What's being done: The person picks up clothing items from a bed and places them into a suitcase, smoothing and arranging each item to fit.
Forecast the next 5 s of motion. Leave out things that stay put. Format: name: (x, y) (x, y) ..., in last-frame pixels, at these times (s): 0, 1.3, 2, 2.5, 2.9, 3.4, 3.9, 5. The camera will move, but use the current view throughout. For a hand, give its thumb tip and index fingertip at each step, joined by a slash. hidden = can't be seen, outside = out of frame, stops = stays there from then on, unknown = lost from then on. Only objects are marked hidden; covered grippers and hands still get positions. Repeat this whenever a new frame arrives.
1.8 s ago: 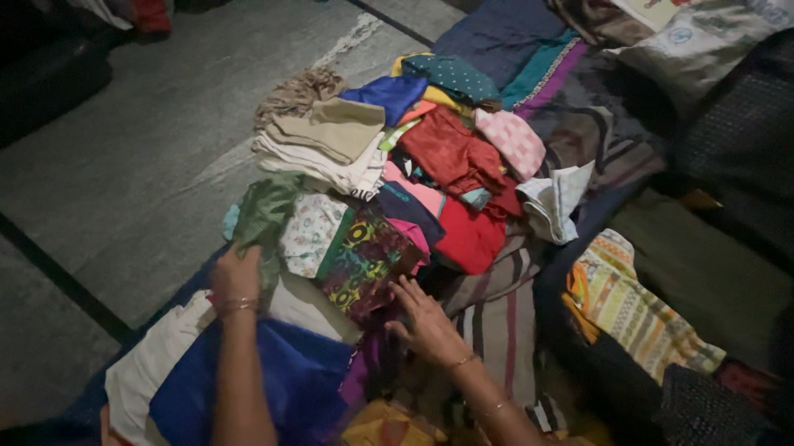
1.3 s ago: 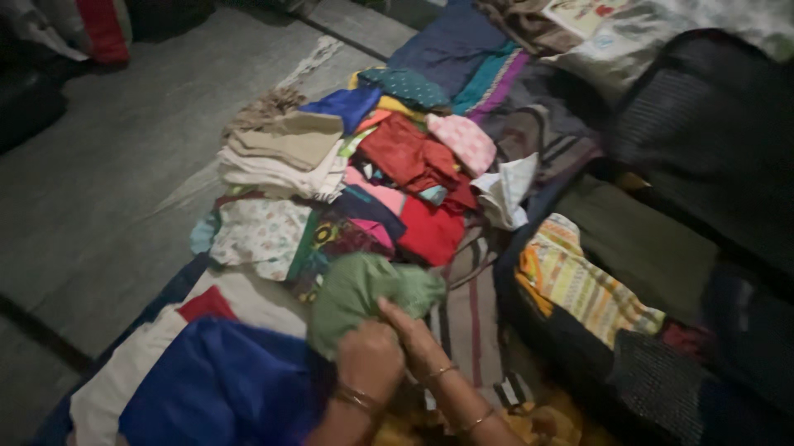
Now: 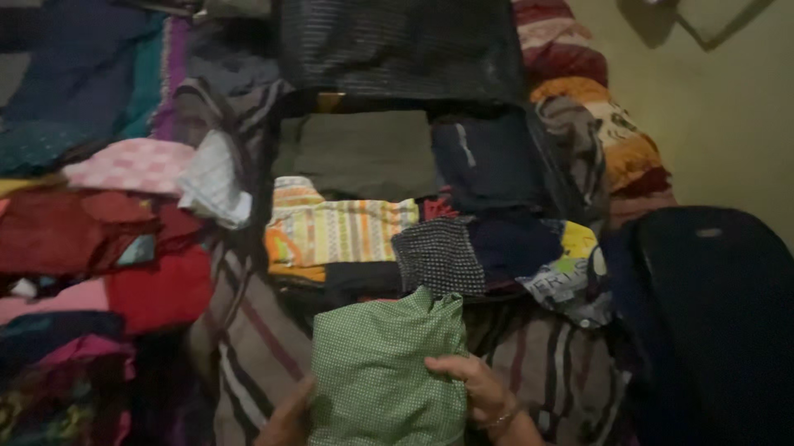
green checked garment: (388, 369) (443, 233) (441, 237) (438, 234) (440, 235) (458, 236) stops
left hand: (307, 364)/(336, 364) (453, 236)/(430, 198) (448, 245)/(424, 205) (443, 240)/(419, 201) (431, 283)/(418, 211) (350, 305)/(340, 274) outside outside
right hand: (436, 356)/(416, 358) (440, 215)/(455, 186) (450, 226)/(467, 190) (444, 226)/(457, 196) (459, 276)/(467, 213) (424, 289)/(424, 263) (293, 390)/(264, 357) (258, 434)/(237, 402)

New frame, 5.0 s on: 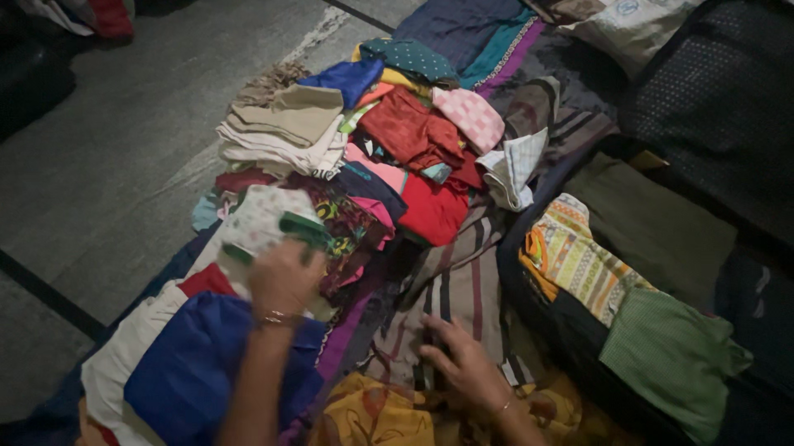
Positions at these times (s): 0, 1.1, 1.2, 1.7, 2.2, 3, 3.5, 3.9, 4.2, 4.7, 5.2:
white printed garment with green trim: (270, 227) (449, 342) (453, 342) (556, 319) (648, 362) (655, 338) (610, 279) (589, 275) (593, 275) (581, 284) (581, 284)
left hand: (319, 252)/(302, 257) (404, 307)/(402, 314) (404, 305)/(402, 305) (484, 273)/(467, 264) (474, 297)/(456, 294) (570, 292)/(571, 271) (567, 249)/(573, 211) (579, 291)/(567, 245) (580, 281)/(572, 249) (422, 295)/(413, 278) (344, 254)/(338, 243)
right hand: (424, 351)/(424, 316) (496, 366)/(490, 350) (498, 366)/(493, 345) (620, 354)/(606, 332) (680, 392)/(668, 364) (742, 383)/(741, 349) (633, 319)/(683, 302) (568, 311)/(611, 282) (575, 317)/(606, 293) (588, 328)/(587, 316) (590, 333)/(589, 322)

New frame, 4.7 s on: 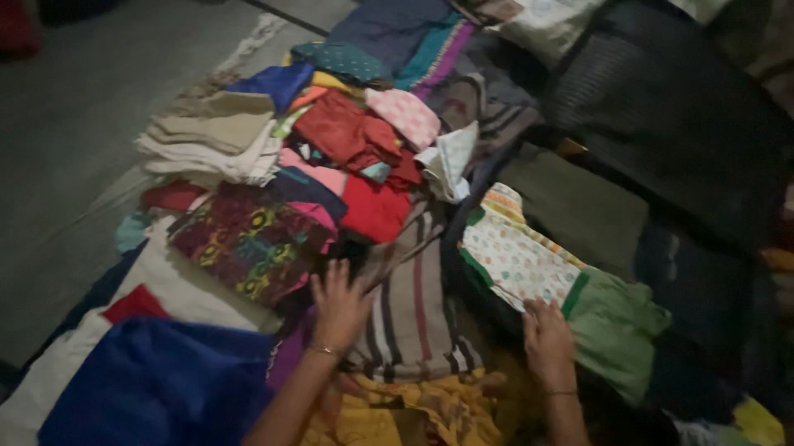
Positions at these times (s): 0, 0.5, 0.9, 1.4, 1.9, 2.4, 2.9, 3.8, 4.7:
maroon multicolour patterned garment: (248, 242) (248, 242) (254, 245) (257, 247) (244, 249) (254, 245) (280, 252) (404, 293) (690, 319)
left hand: (368, 300)/(358, 283) (279, 265)/(271, 255) (198, 238)/(175, 240) (205, 252)/(185, 252) (194, 241)/(168, 241) (229, 252)/(219, 239) (290, 277)/(282, 263) (307, 271)/(356, 268) (628, 296)/(633, 257)
right hand: (528, 315)/(528, 304) (530, 319)/(529, 309) (444, 299)/(445, 273) (295, 302)/(293, 266) (291, 308)/(289, 281) (300, 306)/(299, 285) (325, 276)/(311, 266) (428, 288)/(422, 280) (711, 340)/(732, 319)

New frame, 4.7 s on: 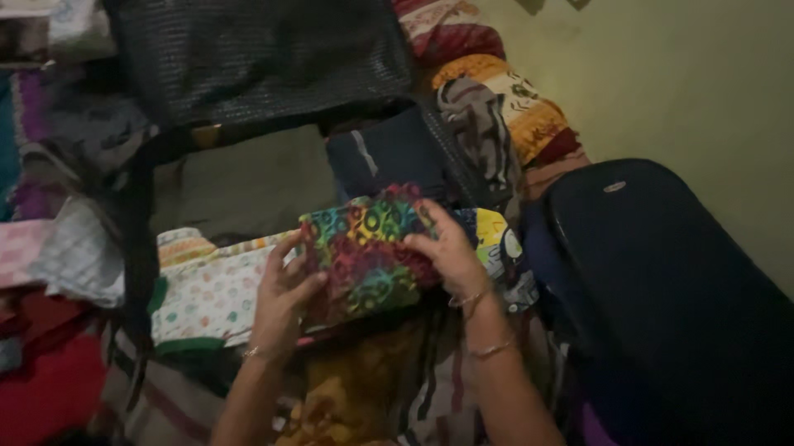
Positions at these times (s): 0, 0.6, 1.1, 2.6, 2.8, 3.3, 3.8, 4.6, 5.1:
maroon multicolour patterned garment: (370, 254) (406, 225) (403, 236) hidden hidden hidden (428, 237) stops
left hand: (322, 277)/(303, 235) (407, 249)/(393, 209) (404, 268)/(384, 232) outside outside outside outside outside outside
right hand: (409, 239)/(411, 205) (416, 208)/(430, 179) (400, 243)/(419, 209) outside outside outside outside outside outside/(192, 405)

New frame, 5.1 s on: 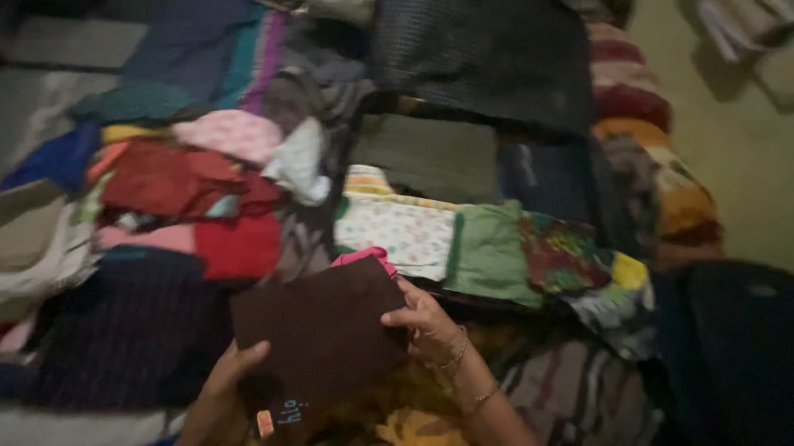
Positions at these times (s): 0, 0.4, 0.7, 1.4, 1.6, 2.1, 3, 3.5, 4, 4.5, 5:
dark brown garment with pink fabric: (320, 341) (423, 307) (515, 248) (545, 241) (541, 241) (544, 238) (556, 239) (552, 263) stops
navy pinstriped garment: (130, 334) (130, 334) (130, 334) (130, 334) (130, 334) (130, 334) (130, 334) (130, 334) (130, 334) (117, 341) (95, 349)
left hand: (260, 342)/(282, 318) (389, 303)/(379, 278) (490, 245)/(485, 208) (558, 247)/(553, 207) (553, 250)/(547, 210) (549, 249)/(544, 209) (509, 271)/(507, 235) (315, 331)/(304, 296) (142, 369)/(89, 351) (98, 372)/(56, 355) (88, 373)/(34, 363)
right hand: (383, 315)/(369, 272) (494, 294)/(490, 262) (589, 253)/(599, 226) (548, 225)/(591, 206) (551, 235)/(588, 210) (557, 250)/(582, 238) (517, 256)/(539, 236) (419, 290)/(419, 270) (261, 346)/(242, 325) (155, 309)/(146, 270) (118, 328)/(115, 289)

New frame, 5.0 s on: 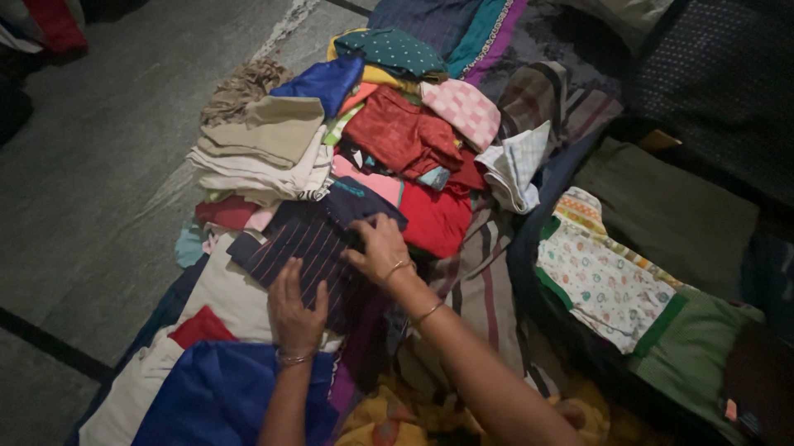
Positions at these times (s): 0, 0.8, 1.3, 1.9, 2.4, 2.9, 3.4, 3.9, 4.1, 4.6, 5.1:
navy pinstriped garment: (310, 258) (328, 268) (417, 339) (469, 360) (518, 326) (597, 378) outside outside outside outside (791, 223)
left hand: (321, 282)/(297, 259) (302, 287)/(289, 275) (428, 379)/(413, 335) (517, 383)/(510, 362) (518, 312)/(521, 301) (580, 341)/(598, 312) outside outside outside outside outside
right hand: (345, 254)/(354, 222) (375, 301)/(367, 286) (472, 349)/(462, 334) (579, 422)/(556, 361) (678, 388)/(673, 346) (764, 440)/(747, 390) outside outside outside outside outside

